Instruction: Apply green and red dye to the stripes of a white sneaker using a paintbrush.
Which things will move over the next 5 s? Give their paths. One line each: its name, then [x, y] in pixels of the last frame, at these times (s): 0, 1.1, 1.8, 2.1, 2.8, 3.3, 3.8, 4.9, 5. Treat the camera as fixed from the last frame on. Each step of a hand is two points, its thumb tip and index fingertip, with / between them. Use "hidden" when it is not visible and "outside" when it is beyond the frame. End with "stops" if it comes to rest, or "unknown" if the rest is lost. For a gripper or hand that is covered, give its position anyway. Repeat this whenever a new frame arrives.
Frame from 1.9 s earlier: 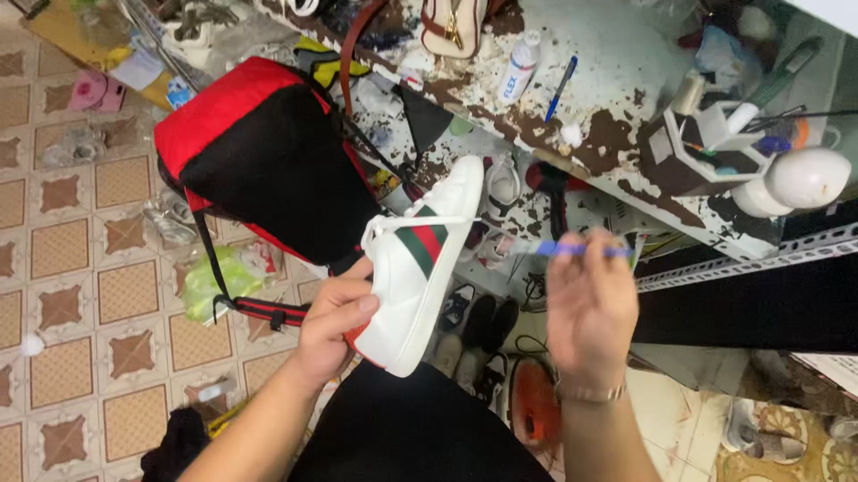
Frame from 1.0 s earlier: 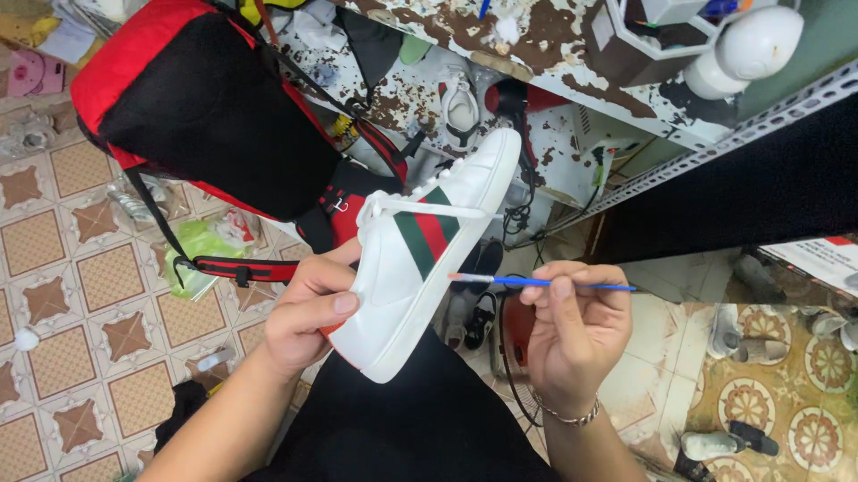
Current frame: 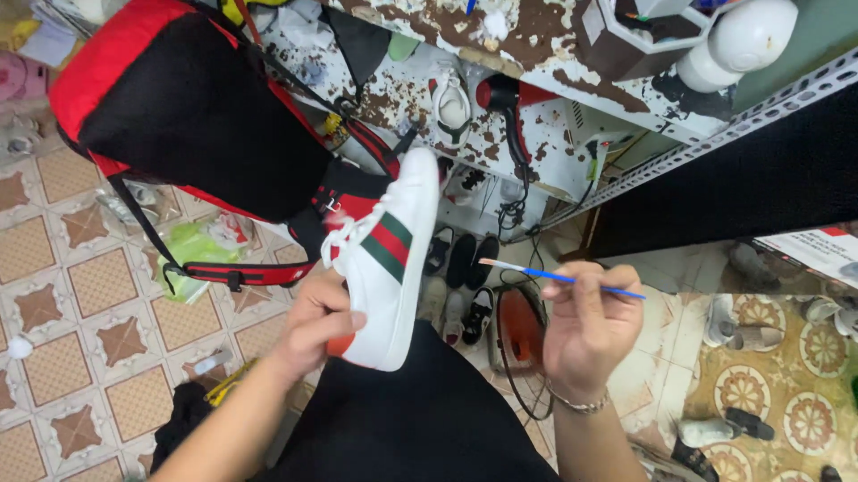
white sneaker with green and red stripes: [389, 260] [418, 293] [426, 291] [427, 289] [426, 288] [418, 280] [418, 275] [412, 277] [409, 277]
blue-handled paintbrush: [560, 278] [572, 260] [545, 306] [540, 317] [541, 314] [517, 322] [495, 328] [526, 287] [506, 307]
left hand: [353, 327]/[363, 327] [344, 370]/[312, 356] [353, 375]/[325, 366] [356, 369]/[325, 368] [353, 362]/[339, 372] [350, 356]/[340, 361] [355, 347]/[359, 351] [359, 342]/[360, 346] [355, 340]/[353, 345]
right hand: [592, 276]/[599, 277] [593, 258]/[609, 261] [565, 293]/[586, 296] [562, 306]/[584, 309] [560, 306]/[577, 305] [535, 317]/[551, 316] [511, 314]/[526, 315] [536, 284]/[552, 287] [525, 294]/[540, 299]

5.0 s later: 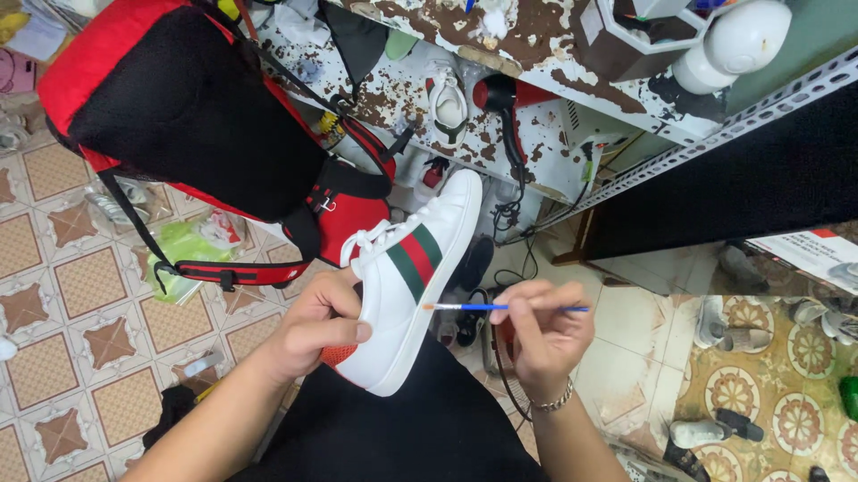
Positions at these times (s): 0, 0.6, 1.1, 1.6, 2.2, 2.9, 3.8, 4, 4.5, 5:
white sneaker with green and red stripes: [409, 277] [392, 292] [342, 248] [317, 238] [291, 215] [323, 229] [387, 282] [393, 291] [397, 302] [400, 301]
blue-handled paintbrush: [505, 308] [516, 253] [533, 10] outside outside [472, 160] [555, 290] [572, 277] [542, 328] [578, 310]
left hand: [355, 340]/[352, 346] [340, 350]/[341, 351] [338, 318]/[316, 270] [313, 261]/[288, 269] [282, 248]/[253, 254] [307, 257]/[252, 272] [362, 315]/[305, 320] [368, 324]/[310, 326] [374, 326]/[317, 329] [378, 350]/[314, 365]
right hand: [524, 295]/[540, 300] [531, 249]/[547, 252] [533, 2]/outside outside outside [497, 142]/[507, 135] [584, 273]/[601, 273] [595, 275]/[613, 276] [562, 313]/[581, 317] [601, 296]/[611, 296]

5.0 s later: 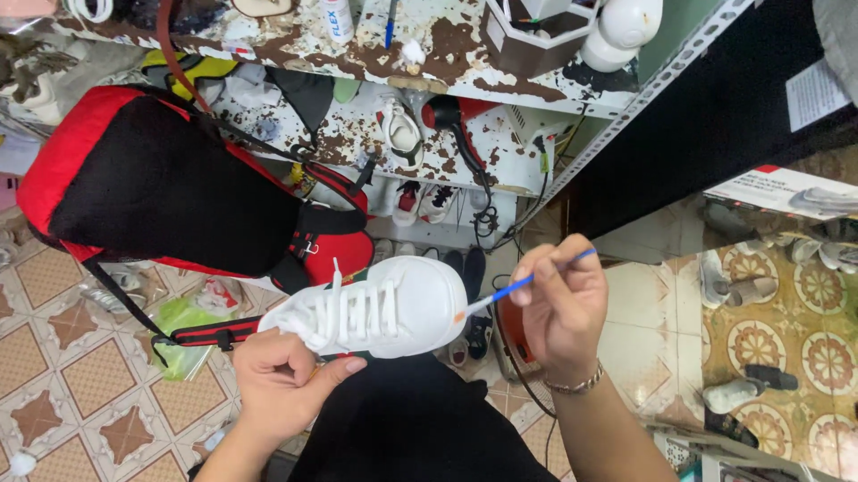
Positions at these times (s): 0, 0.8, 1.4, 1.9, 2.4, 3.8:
white sneaker with green and red stripes: [367, 311] [364, 312] [355, 291] [340, 316] hidden [284, 288]
blue-handled paintbrush: [526, 281] [535, 262] [499, 214] outside outside [406, 287]
left hand: [355, 361]/[295, 386] [357, 360]/[300, 391] [327, 306]/[304, 303] [324, 341]/[325, 333] unknown
right hand: [543, 264]/[552, 261] [561, 251]/[569, 247] [519, 203]/[531, 198] outside outside [414, 280]/[430, 271]

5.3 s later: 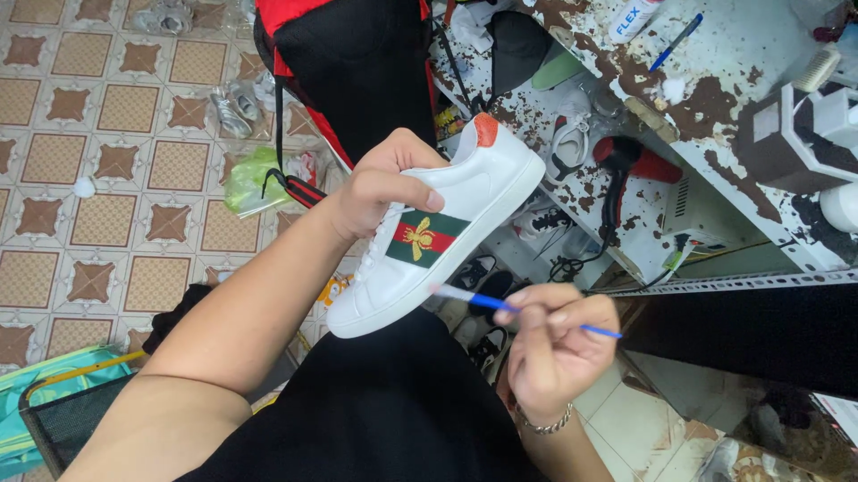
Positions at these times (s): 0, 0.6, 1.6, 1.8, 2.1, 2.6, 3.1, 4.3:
white sneaker with green and red stripes: [432, 230] [433, 240] [429, 258] [429, 257] [431, 258] [435, 258] [438, 247] [432, 248]
blue-handled paintbrush: [526, 312] [558, 280] [599, 281] [562, 302] [552, 312] [582, 286] [531, 315] [515, 341]
left hand: [425, 206]/[458, 206] [420, 215]/[458, 214] [418, 238]/[427, 245] [414, 236]/[411, 241] [416, 234]/[446, 240] [419, 231]/[461, 234] [429, 213]/[452, 223] [437, 200]/[456, 206]
right hand: [542, 298]/[568, 307] [565, 280]/[589, 292] [604, 279]/[630, 294] [568, 292]/[597, 305] [561, 302]/[590, 314] [590, 279]/[618, 291] [541, 304]/[569, 311] [536, 317]/[563, 322]

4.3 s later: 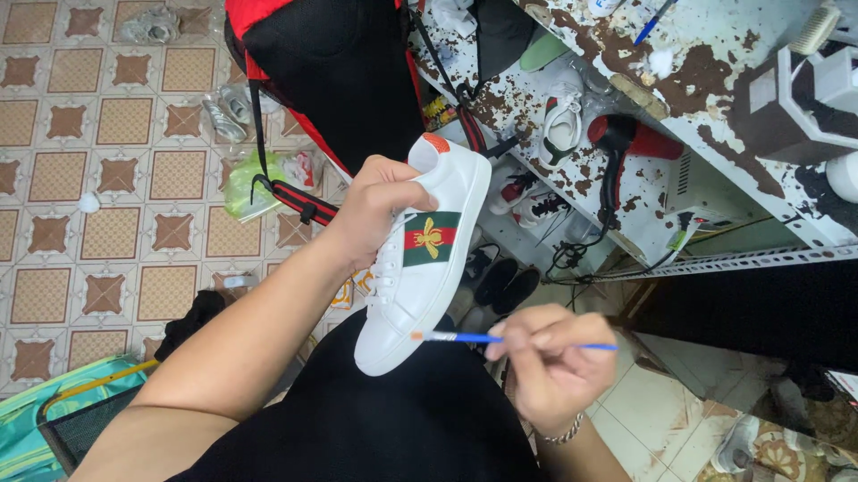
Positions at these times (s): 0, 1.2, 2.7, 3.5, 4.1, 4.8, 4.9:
white sneaker with green and red stripes: [424, 252] [420, 254] [404, 271] [392, 159] [373, 176] [432, 243] [438, 257]
blue-handled paintbrush: [512, 341] [520, 310] [587, 237] outside outside [594, 233] [593, 246]
left hand: [425, 203]/[445, 207] [421, 201]/[428, 210] [416, 243]/[410, 257] [382, 172]/[380, 153] [378, 157]/[386, 151] [425, 250]/[429, 235] [426, 273]/[432, 253]
right hand: [532, 315]/[560, 319] [527, 296]/[551, 300] [585, 231]/[608, 238] outside outside [622, 220]/[642, 223] [613, 234]/[631, 239]

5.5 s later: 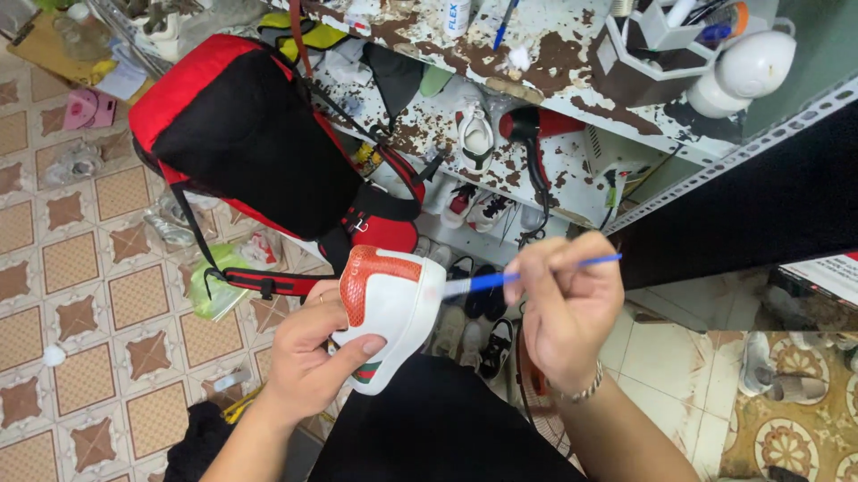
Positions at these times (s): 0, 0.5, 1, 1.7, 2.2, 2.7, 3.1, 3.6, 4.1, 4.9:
white sneaker with green and red stripes: [393, 311] [395, 314] [386, 330] [389, 314] [397, 312] [395, 318] [383, 318] [374, 309] [371, 303] [371, 299]
blue-handled paintbrush: [523, 274] [524, 300] [520, 307] [515, 336] [529, 315] [517, 315] [514, 305] [473, 342] [450, 376] [468, 335]
left hand: [378, 345]/[380, 318] [391, 365]/[395, 326] [391, 387]/[403, 353] [386, 356]/[390, 315] [391, 328]/[396, 300] [396, 305]/[408, 278] [389, 275]/[406, 257] [378, 250]/[393, 244] [374, 240]/[386, 236] [383, 256]/[385, 243]
right hand: [534, 256]/[556, 256] [533, 288]/[556, 286] [535, 283]/[555, 283] [529, 320]/[553, 318] [530, 308]/[560, 314] [510, 315]/[537, 316] [514, 299]/[539, 301] [455, 345]/[482, 340] [449, 361]/[469, 355] [458, 325]/[483, 324]

